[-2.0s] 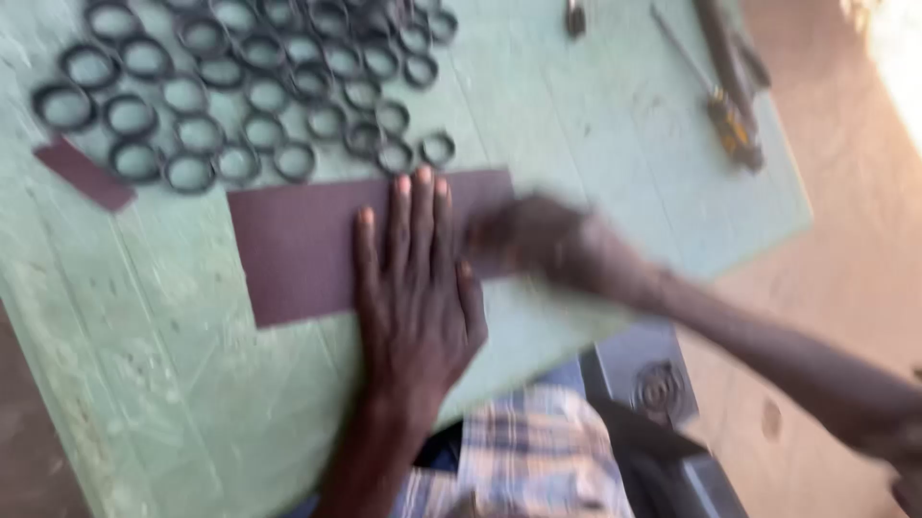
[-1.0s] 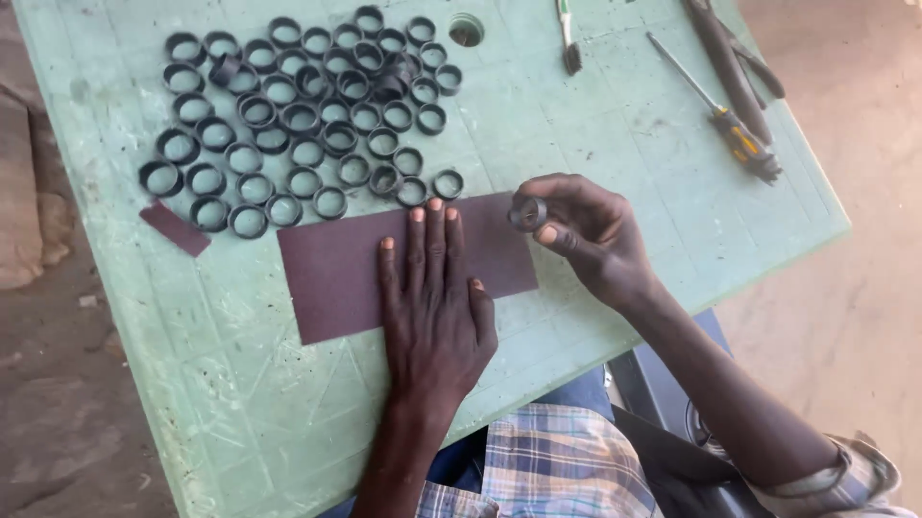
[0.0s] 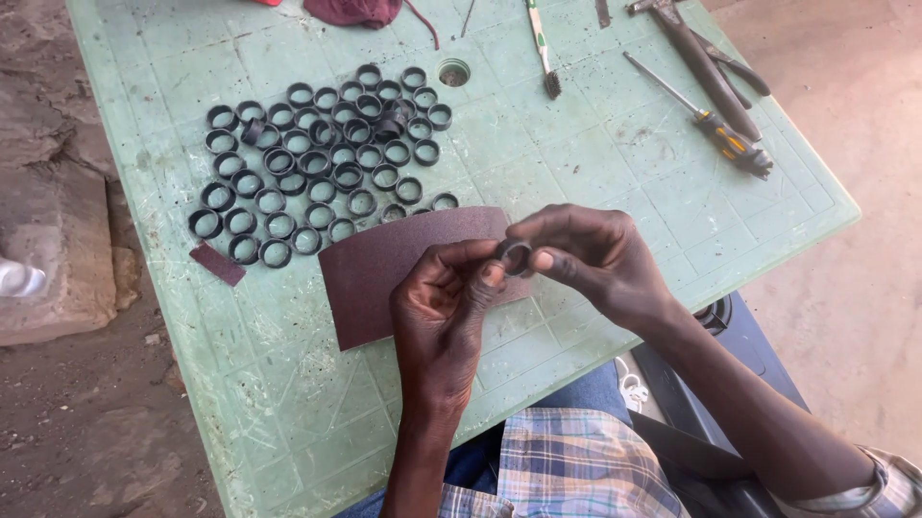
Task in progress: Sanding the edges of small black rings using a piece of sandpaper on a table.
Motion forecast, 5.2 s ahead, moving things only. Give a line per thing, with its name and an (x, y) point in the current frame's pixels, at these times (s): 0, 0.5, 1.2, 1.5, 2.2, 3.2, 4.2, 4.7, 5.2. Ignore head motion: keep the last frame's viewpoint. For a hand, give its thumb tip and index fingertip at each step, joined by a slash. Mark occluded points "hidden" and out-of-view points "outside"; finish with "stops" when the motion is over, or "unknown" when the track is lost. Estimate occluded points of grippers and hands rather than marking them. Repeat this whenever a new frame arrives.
small black ring: (514, 258) (516, 261) (503, 270) (514, 281) (522, 314) (528, 349) (460, 338) (420, 311) (400, 304)
left hand: (501, 268)/(495, 251) (525, 287)/(519, 280) (488, 281)/(482, 253) (508, 303)/(510, 304) (506, 328)/(507, 291) (518, 360)/(529, 328) (455, 342)/(435, 305) (430, 318)/(430, 297) unknown
right hand: (538, 265)/(515, 238) (537, 263)/(530, 251) (528, 307)/(522, 281) (516, 317)/(525, 303) (531, 312)/(519, 300) (527, 341)/(515, 307) (514, 330)/(509, 316) (536, 257)/(529, 242) (586, 180)/(574, 172)

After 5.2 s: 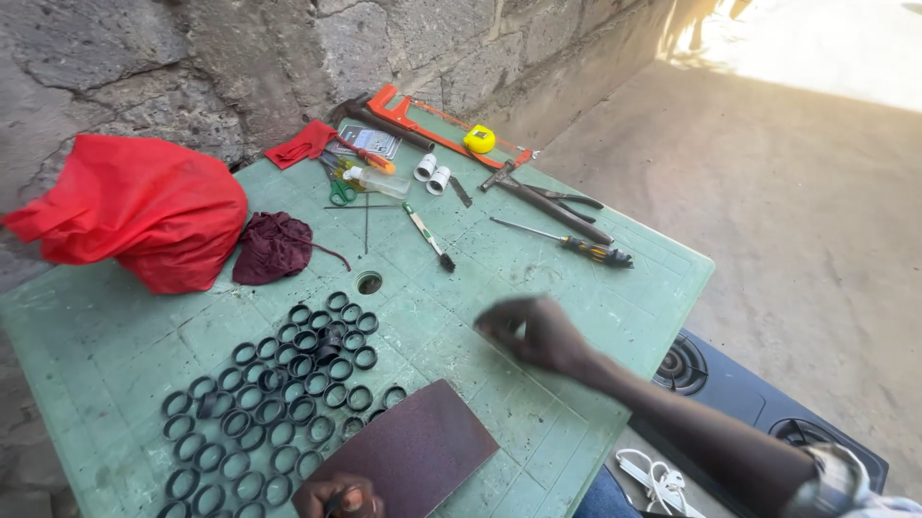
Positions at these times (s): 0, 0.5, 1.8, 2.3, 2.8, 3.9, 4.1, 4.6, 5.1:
small black ring: (385, 499) (364, 500) (343, 490) (334, 504) outside (336, 397) (349, 395) (354, 381) (356, 377)
small metal blade: (461, 191) (457, 195) hidden (458, 242) (410, 229) (380, 308) (370, 335) (359, 360) (371, 372)
right hand: (488, 324)/(478, 321) (455, 200)/(475, 199) (483, 264)/(484, 257) (468, 258)/(475, 249) (424, 244)/(436, 234) (420, 281)/(400, 293) (394, 342)/(379, 323) (383, 363)/(382, 360) (384, 376)/(389, 381)

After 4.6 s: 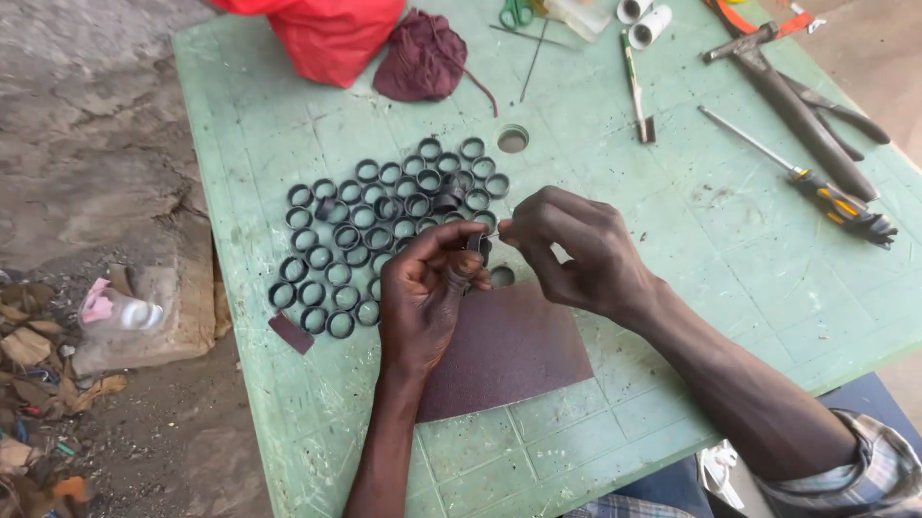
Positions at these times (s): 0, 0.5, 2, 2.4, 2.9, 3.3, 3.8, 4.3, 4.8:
small metal blade: (494, 233) (495, 256) (500, 239) (488, 259) (486, 260) (505, 249) stops
left hand: (479, 260)/(481, 227) (487, 257)/(479, 222) (487, 268)/(474, 229) (481, 266)/(465, 228) (479, 271)/(471, 239) (478, 270)/(470, 246) (489, 278)/(473, 233) (480, 271)/(468, 231) (481, 274)/(470, 229)
right hand: (515, 241)/(516, 239) (509, 255)/(513, 263) (522, 240)/(519, 240) (509, 262)/(512, 264) (500, 268)/(507, 268) (514, 256)/(518, 254) (510, 252)/(514, 248) (513, 245)/(525, 250) (515, 251)/(527, 251)

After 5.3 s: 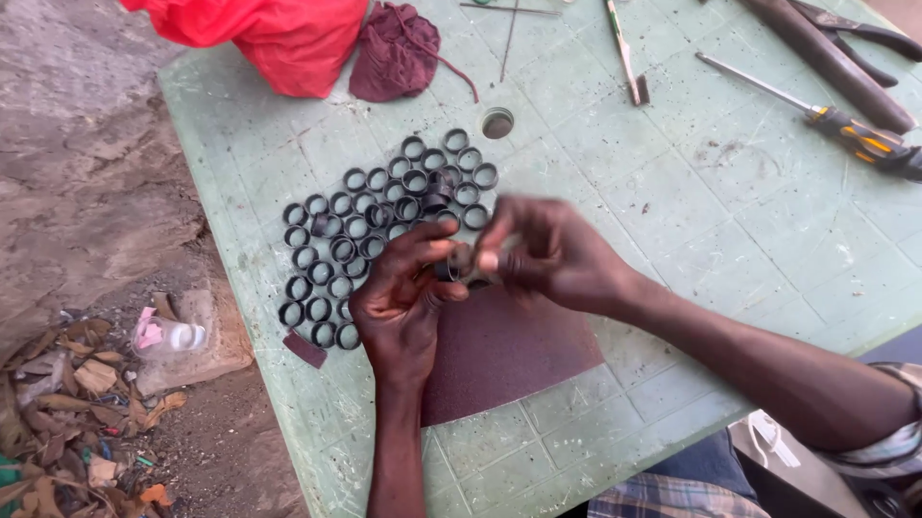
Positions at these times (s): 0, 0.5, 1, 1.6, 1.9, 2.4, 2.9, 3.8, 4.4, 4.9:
small black ring: (448, 269) (456, 263) (463, 261) (466, 257) (460, 269) (475, 272) (483, 267) (508, 272) (663, 196) (667, 233)
small metal blade: (473, 263) (472, 257) (482, 253) (482, 245) (478, 278) (494, 280) (497, 275) hidden hidden hidden
left hand: (455, 278)/(441, 242) (461, 276)/(451, 246) (464, 277)/(456, 236) (462, 270)/(455, 236) (470, 276)/(463, 253) (478, 281)/(469, 247) (486, 280)/(478, 249) (516, 274)/(507, 245) (656, 195)/(666, 164) (672, 248)/(684, 210)
right hand: (484, 256)/(496, 249) (488, 265)/(504, 263) (487, 257)/(507, 258) (497, 252)/(510, 250) (499, 279)/(505, 277) (512, 279)/(517, 276) (508, 273)/(515, 272) (604, 152)/(581, 183) (708, 198)/(686, 178) (719, 242)/(714, 231)

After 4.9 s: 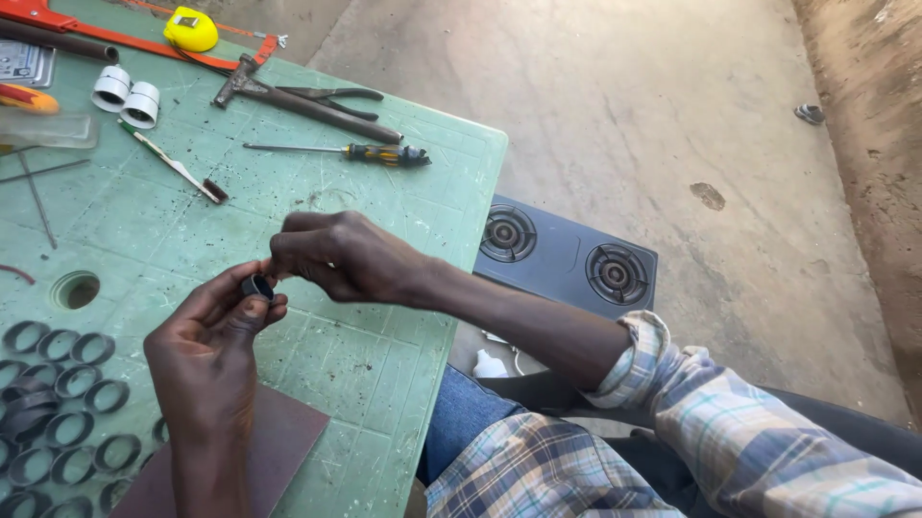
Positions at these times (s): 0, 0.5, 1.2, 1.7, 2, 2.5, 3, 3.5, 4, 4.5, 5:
small black ring: (258, 288) (261, 297) (278, 288) (290, 285) (287, 291) (262, 287) (254, 289) (288, 295) (258, 297) (259, 294) (213, 304)
small metal blade: hidden hidden (304, 279) (306, 273) (300, 279) (289, 290) (277, 282) (278, 288) (279, 293) (297, 297) (304, 250)
left hand: (269, 297)/(258, 263) (271, 298)/(267, 262) (291, 302)/(274, 266) (284, 292)/(275, 265) (284, 299)/(284, 268) (284, 301)/(252, 264) (263, 303)/(235, 266) (291, 299)/(277, 271) (280, 304)/(262, 273) (272, 301)/(247, 269) (167, 310)/(206, 272)
right hand: (291, 274)/(279, 269) (311, 284)/(295, 295) (312, 281)/(314, 278) (307, 275)/(306, 273) (307, 281)/(298, 276) (305, 288)/(304, 291) (293, 286)/(303, 283) (307, 279)/(309, 277) (296, 284)/(303, 280) (296, 266)/(308, 266) (310, 255)/(295, 237)

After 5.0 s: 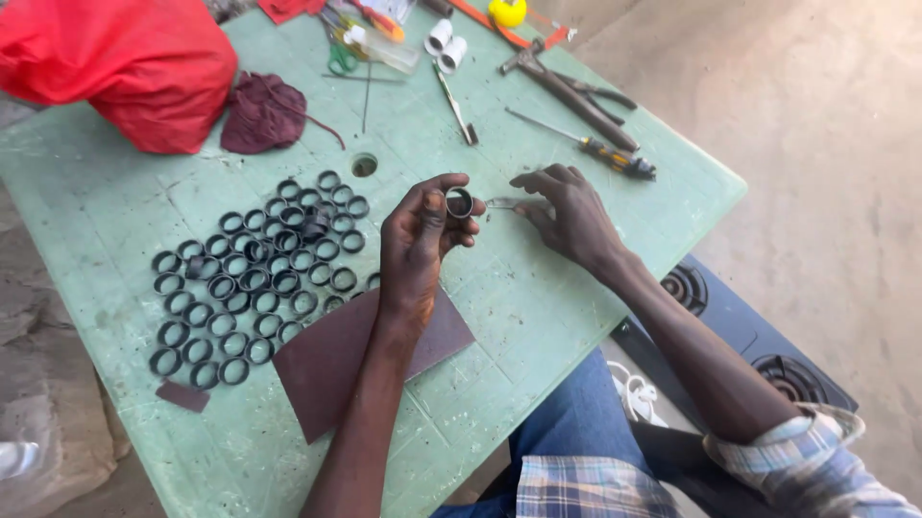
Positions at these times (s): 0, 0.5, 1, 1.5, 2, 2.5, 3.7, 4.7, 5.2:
small black ring: (458, 203) (443, 264) (490, 241) (450, 235) (412, 230) (444, 308) hidden (459, 294) (448, 327)
small metal blade: (511, 204) (513, 198) (515, 191) stops
large maroon sandpaper sheet: (370, 354) (370, 354) (367, 337) (310, 341) (398, 369) (388, 354) stops
left hand: (437, 191)/(461, 180) (421, 242)/(442, 238) (421, 348)/(379, 298) (342, 476)/(237, 340) (450, 457)/(393, 350) (462, 357)/(409, 319) (435, 341)/(411, 315) (434, 345)/(413, 322) (440, 345)/(400, 297)
right hand: (521, 206)/(518, 187) (446, 274)/(435, 231) (493, 257)/(480, 234) (452, 308)/(429, 301) (417, 250)/(413, 228) (464, 310)/(447, 305) (457, 317)/(438, 306) (476, 304)/(458, 267) (459, 325)/(451, 321)

